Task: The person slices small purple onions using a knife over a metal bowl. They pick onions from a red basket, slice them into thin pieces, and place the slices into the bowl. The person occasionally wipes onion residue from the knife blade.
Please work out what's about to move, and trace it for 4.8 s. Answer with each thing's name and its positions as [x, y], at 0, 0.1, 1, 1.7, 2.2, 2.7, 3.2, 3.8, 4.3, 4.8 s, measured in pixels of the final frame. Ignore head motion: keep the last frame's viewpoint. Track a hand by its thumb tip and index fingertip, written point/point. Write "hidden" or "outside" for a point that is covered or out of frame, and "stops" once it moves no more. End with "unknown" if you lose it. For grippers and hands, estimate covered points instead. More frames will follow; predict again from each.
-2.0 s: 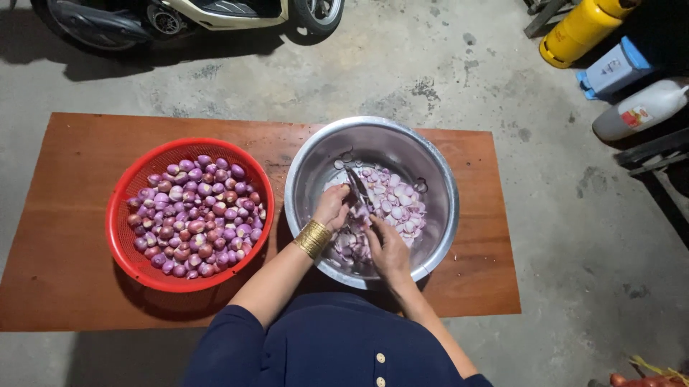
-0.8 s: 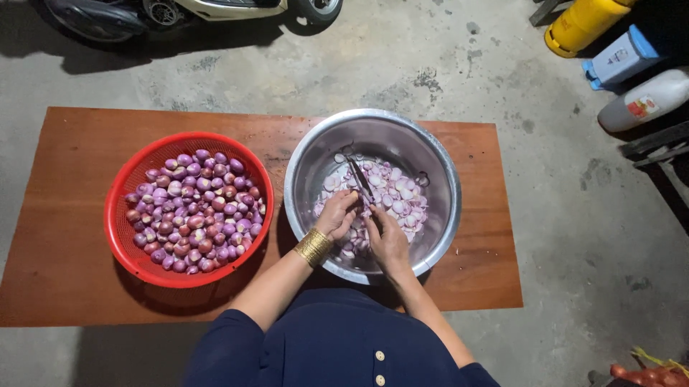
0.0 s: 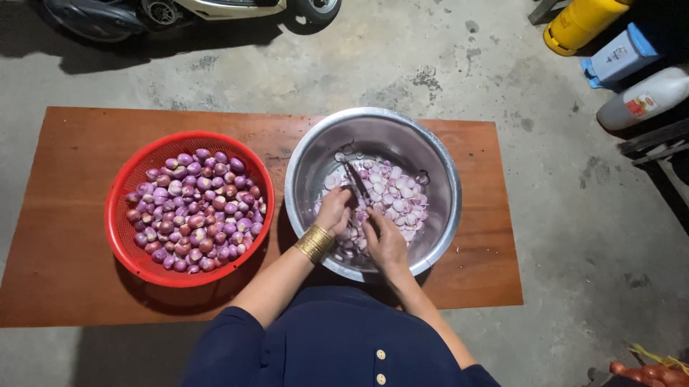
wooden-handled slicing knife: [363, 193] [358, 197] [366, 187] [382, 211] [408, 196] [397, 203] [369, 202] [359, 201] [357, 198] [363, 187]
left hand: [361, 204]/[361, 189] [350, 188]/[354, 184] [354, 190]/[356, 192] [260, 165]/[259, 163] [248, 177]/[235, 171] [342, 186]/[340, 175] [350, 198]/[351, 183] [344, 185]/[343, 177] [339, 175]/[340, 175] [351, 181]/[351, 184]
right hand: [362, 225]/[366, 210] [361, 232]/[364, 215] [369, 219]/[374, 206] [395, 222]/[386, 227] [413, 216]/[410, 210] [401, 226]/[398, 221] [374, 232]/[376, 223] [362, 239]/[367, 221] [359, 236]/[364, 219] [363, 220]/[368, 204]

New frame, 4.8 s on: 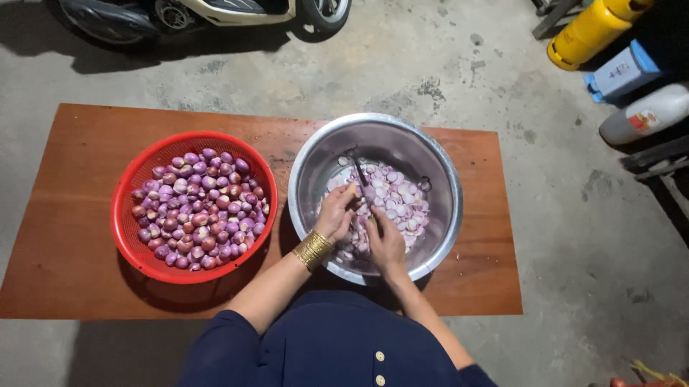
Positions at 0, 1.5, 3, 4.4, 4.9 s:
wooden-handled slicing knife: [367, 190] [358, 202] [367, 196] [407, 203] hidden
small purple onion: [360, 195] [345, 195] [354, 194] hidden hidden
left hand: [356, 184]/[355, 187] [339, 179]/[344, 180] [352, 187]/[353, 187] [310, 157]/[302, 148] [441, 228]/[445, 223]
right hand: [366, 222]/[371, 207] [361, 235]/[365, 218] [368, 227]/[373, 211] [405, 234]/[415, 215] unknown

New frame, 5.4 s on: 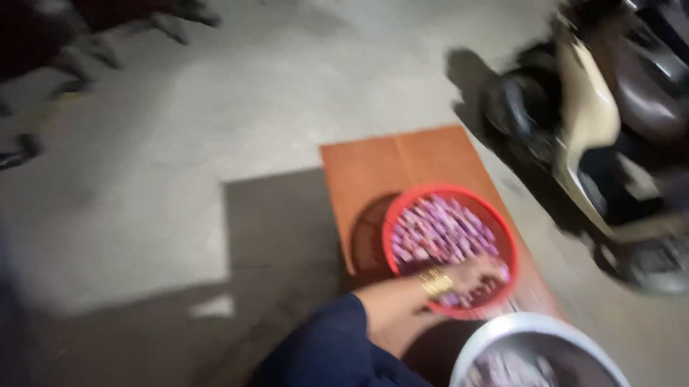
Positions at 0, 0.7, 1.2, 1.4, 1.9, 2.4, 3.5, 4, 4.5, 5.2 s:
wooden-handled slicing knife: hidden [400, 233] [394, 232] [407, 217] [385, 232] [398, 215] [392, 218] [385, 229] [384, 227] [394, 219]
small purple onion: hidden [384, 207] [378, 208] [398, 222] [373, 207] [390, 217] [382, 210] [369, 208] [368, 210] [388, 212]
left hand: [501, 271]/[503, 261] [378, 211]/[379, 201] [379, 206]/[381, 204] [393, 215]/[394, 214] [373, 202]/[376, 206] [384, 208]/[384, 209] [376, 201]/[380, 204] [365, 197]/[370, 197] [368, 199]/[375, 201] [379, 204]/[387, 211]

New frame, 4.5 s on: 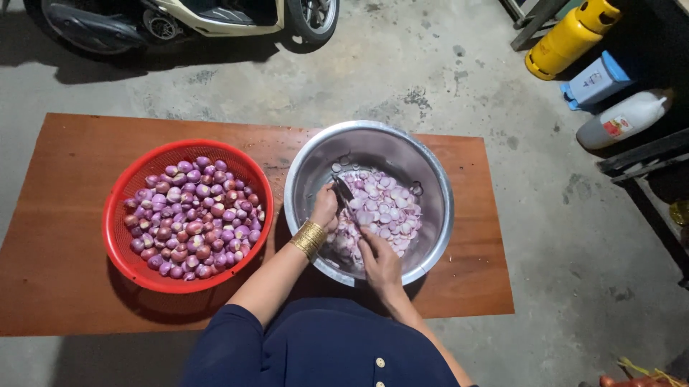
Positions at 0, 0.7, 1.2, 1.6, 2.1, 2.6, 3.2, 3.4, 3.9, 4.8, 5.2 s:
wooden-handled slicing knife: [352, 209] [362, 201] [367, 202] [387, 210] [382, 210] [386, 209] [372, 210] [369, 212] [361, 220] [367, 211] [364, 207]
small purple onion: [338, 196] [357, 195] hidden hidden hidden hidden hidden hidden hidden hidden hidden
small purple onion: hidden hidden [348, 210] [351, 209] hidden hidden [353, 191] [349, 192] [339, 202] [350, 201] [348, 202]
left hand: [337, 184]/[345, 186] [348, 188]/[356, 195] [344, 193]/[351, 199] [352, 196]/[352, 196] [373, 207]/[374, 204] [364, 199]/[363, 195] [344, 192]/[346, 181] [342, 192]/[342, 183] [347, 191]/[348, 188] stops
right hand: [360, 240]/[361, 227] [369, 229]/[370, 217] [372, 232]/[375, 219] [401, 229]/[388, 231] [396, 236]/[386, 229] [399, 230]/[390, 228] [382, 242]/[388, 235] [376, 246]/[381, 238] [366, 250]/[372, 242] [372, 241]/[376, 238] [369, 237]/[374, 234]

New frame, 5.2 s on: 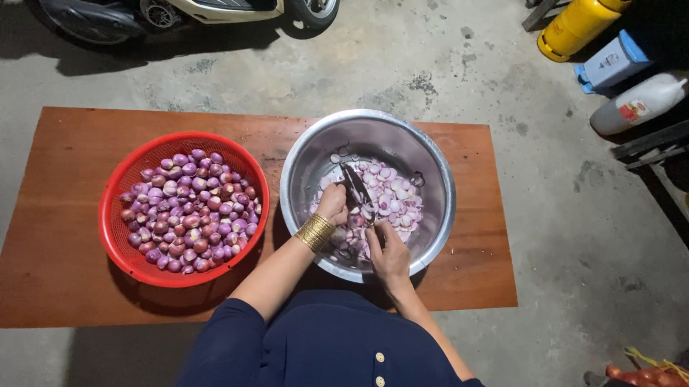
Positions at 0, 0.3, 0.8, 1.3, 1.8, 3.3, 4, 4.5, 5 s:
wooden-handled slicing knife: [362, 200] [361, 204] [367, 187] [361, 199] [363, 200] [363, 195] [387, 197] [372, 196] [383, 207]
left hand: [343, 183]/[347, 184] [347, 181]/[350, 177] [352, 189]/[355, 186] [350, 183]/[358, 175] [353, 183]/[357, 173] [361, 181]/[357, 172] [297, 176]/[297, 159] [227, 209]/[229, 200] [281, 194]/[277, 175]
right hand: [367, 231]/[372, 228] [367, 236]/[371, 232] [371, 216]/[376, 212] [369, 236]/[373, 230] [370, 237]/[376, 231] [372, 230]/[376, 225] [394, 226]/[410, 215] [386, 228]/[391, 223] [395, 229]/[396, 226]

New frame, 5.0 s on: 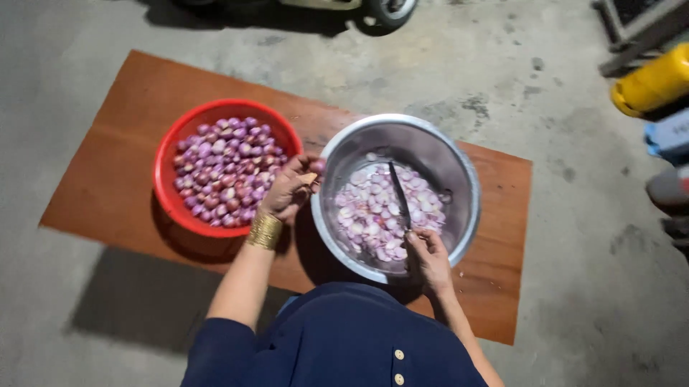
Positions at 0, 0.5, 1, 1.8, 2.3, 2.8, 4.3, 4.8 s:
wooden-handled slicing knife: [405, 211] [434, 216] [399, 194] [397, 184] [384, 194] [399, 184] [384, 192] [387, 191]
small purple onion: [318, 167] [395, 179] [388, 180] [389, 185] [373, 178] [391, 181] [371, 182] [374, 182]
left hand: [314, 174]/[315, 156] [386, 177]/[393, 167] [386, 184]/[387, 169] [386, 183]/[385, 175] [376, 170]/[375, 168] [386, 174]/[385, 173] [369, 169]/[372, 172] [374, 169]/[377, 171]
right hand: [410, 234]/[413, 232] [436, 242]/[437, 239] [404, 225]/[410, 221] [398, 212]/[402, 211] [389, 222]/[393, 221] [397, 207]/[400, 211] [383, 220]/[386, 221] [385, 220]/[387, 222]

